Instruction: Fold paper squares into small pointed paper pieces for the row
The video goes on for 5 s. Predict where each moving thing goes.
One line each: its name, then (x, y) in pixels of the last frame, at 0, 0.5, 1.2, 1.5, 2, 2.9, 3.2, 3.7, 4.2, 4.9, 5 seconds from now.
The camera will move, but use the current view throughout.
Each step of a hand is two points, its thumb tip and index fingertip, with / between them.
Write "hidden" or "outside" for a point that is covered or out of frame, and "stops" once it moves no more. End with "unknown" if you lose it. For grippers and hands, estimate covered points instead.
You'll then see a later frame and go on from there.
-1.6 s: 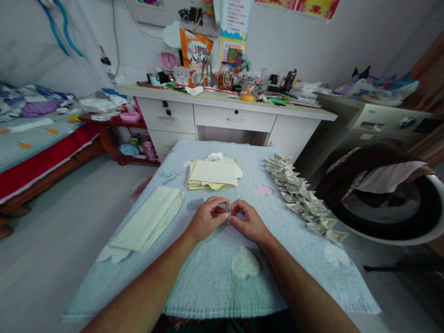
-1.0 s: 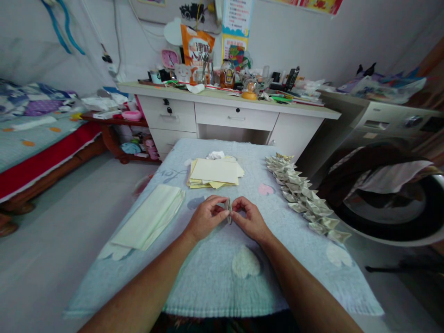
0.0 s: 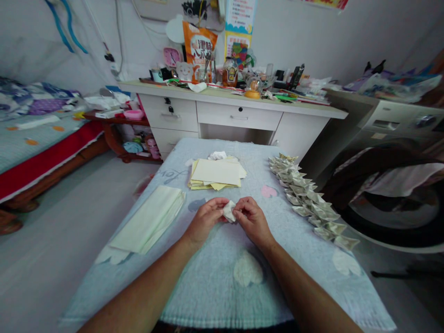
small folded cream paper piece: (230, 212) (230, 216) (232, 219) (233, 222) (233, 220) (231, 216) (231, 219) (232, 222) stops
left hand: (227, 211)/(229, 202) (231, 213)/(231, 211) (236, 221)/(232, 221) (236, 225)/(233, 224) (234, 225)/(231, 220) (229, 214)/(224, 210) (225, 215)/(229, 216) (222, 225)/(231, 218) (227, 229)/(232, 222) (229, 223)/(232, 226) (229, 222)/(231, 225)
right hand: (235, 212)/(234, 213) (234, 212)/(234, 205) (235, 211)/(236, 214) (234, 211)/(236, 218) (237, 210)/(236, 217) (234, 215)/(239, 212) (238, 217)/(236, 217) (240, 219)/(234, 215) (241, 227)/(234, 219) (238, 224)/(236, 225) (238, 223)/(236, 224)

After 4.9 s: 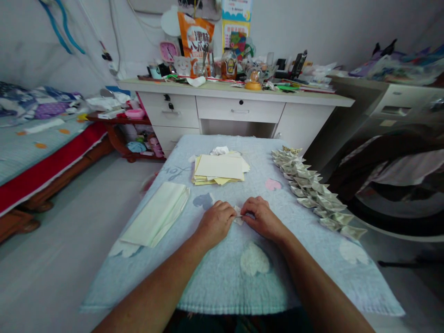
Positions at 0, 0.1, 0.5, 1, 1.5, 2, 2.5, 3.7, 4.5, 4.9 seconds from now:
left hand: (235, 216)/(238, 219) (234, 215)/(237, 218) (233, 214)/(233, 217) (231, 214)/(231, 216) (231, 212)/(230, 215) (230, 212)/(229, 215) (232, 209)/(240, 208) stops
right hand: (244, 217)/(241, 218) (243, 216)/(242, 217) (245, 216)/(243, 216) (244, 212)/(244, 215) (243, 209)/(244, 213) (242, 209)/(244, 212) (242, 209)/(245, 212) (238, 212)/(241, 214) (237, 212)/(240, 214) (237, 212)/(244, 206)

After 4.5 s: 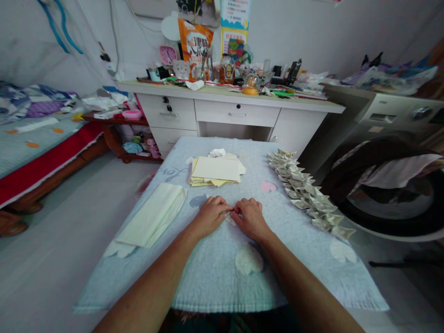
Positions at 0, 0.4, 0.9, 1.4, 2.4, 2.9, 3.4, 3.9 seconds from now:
small folded cream paper piece: (230, 217) (230, 217) (233, 217) (233, 215) (234, 211) (231, 207) (233, 216) (234, 214)
left hand: (226, 214)/(235, 210) (227, 214)/(235, 210) (226, 215)/(235, 210) (226, 215)/(232, 200) (232, 207)/(229, 209) (230, 211)/(229, 205) (227, 219)/(230, 220) (228, 221)/(231, 222)
right hand: (232, 213)/(236, 215) (232, 213)/(239, 207) (244, 212)/(246, 201) (235, 216)/(238, 211) (236, 206)/(237, 208) (240, 211)/(237, 211) (242, 219)/(235, 217) (241, 218)/(236, 218)

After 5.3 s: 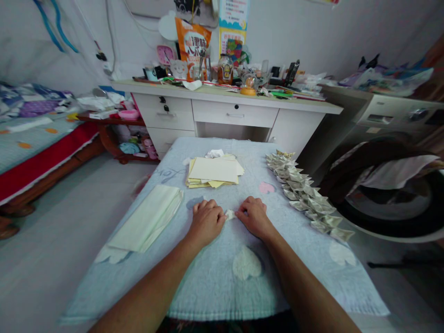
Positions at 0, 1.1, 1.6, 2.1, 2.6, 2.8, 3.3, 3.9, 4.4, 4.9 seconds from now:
left hand: (225, 215)/(222, 220) (225, 217)/(234, 212) (225, 218)/(233, 212) (224, 218)/(232, 212) (221, 215)/(232, 211) (224, 216)/(229, 207) (223, 219)/(224, 211) stops
right hand: (237, 212)/(239, 215) (236, 212)/(238, 215) (236, 211)/(237, 208) (230, 214)/(235, 207) (229, 216)/(235, 207) (228, 216)/(235, 207) (233, 215)/(236, 207) (231, 215)/(237, 208) (234, 213)/(234, 210) (232, 218)/(234, 212)

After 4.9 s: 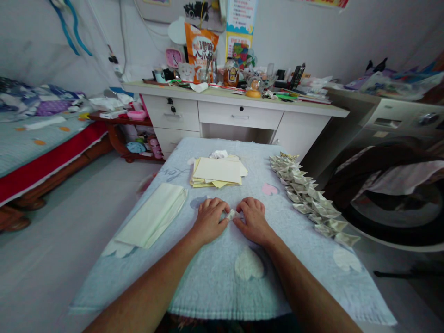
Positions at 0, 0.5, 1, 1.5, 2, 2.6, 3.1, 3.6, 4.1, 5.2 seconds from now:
left hand: (227, 219)/(229, 213) (231, 213)/(231, 214) (229, 211)/(230, 203) (231, 214)/(231, 207) (230, 212)/(230, 210) (230, 212)/(228, 214) (230, 210)/(227, 213) (231, 209)/(228, 212) (232, 214)/(237, 212) (235, 217)/(232, 207)
right hand: (235, 219)/(237, 212) (233, 216)/(234, 215) (235, 211)/(235, 217) (235, 210)/(234, 216) (236, 209)/(237, 219) (235, 209)/(238, 220) (231, 213)/(234, 217) (231, 215)/(233, 219) (235, 210)/(237, 217) (236, 212)/(238, 210)

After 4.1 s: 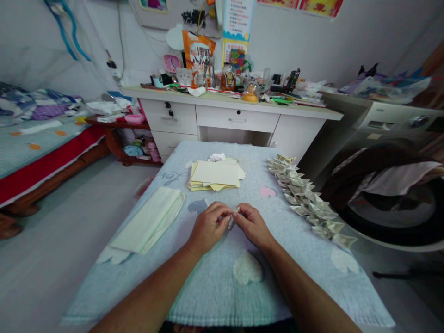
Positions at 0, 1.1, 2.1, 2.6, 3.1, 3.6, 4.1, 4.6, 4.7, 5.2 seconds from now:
small folded cream paper piece: (232, 217) (231, 216) (228, 213) (229, 215) (229, 220) (230, 220) (230, 219) (232, 225) stops
left hand: (229, 217)/(234, 215) (232, 220)/(229, 210) (230, 218)/(226, 211) (231, 219)/(229, 217) (232, 220)/(227, 221) (229, 217)/(227, 214) (227, 222)/(230, 216) (228, 227)/(232, 226) stops
right hand: (232, 213)/(234, 220) (233, 215)/(235, 213) (234, 214)/(234, 209) (231, 215)/(234, 220) (231, 215)/(232, 220) (232, 215)/(232, 216) (237, 224)/(233, 218) (238, 227)/(232, 223) stops

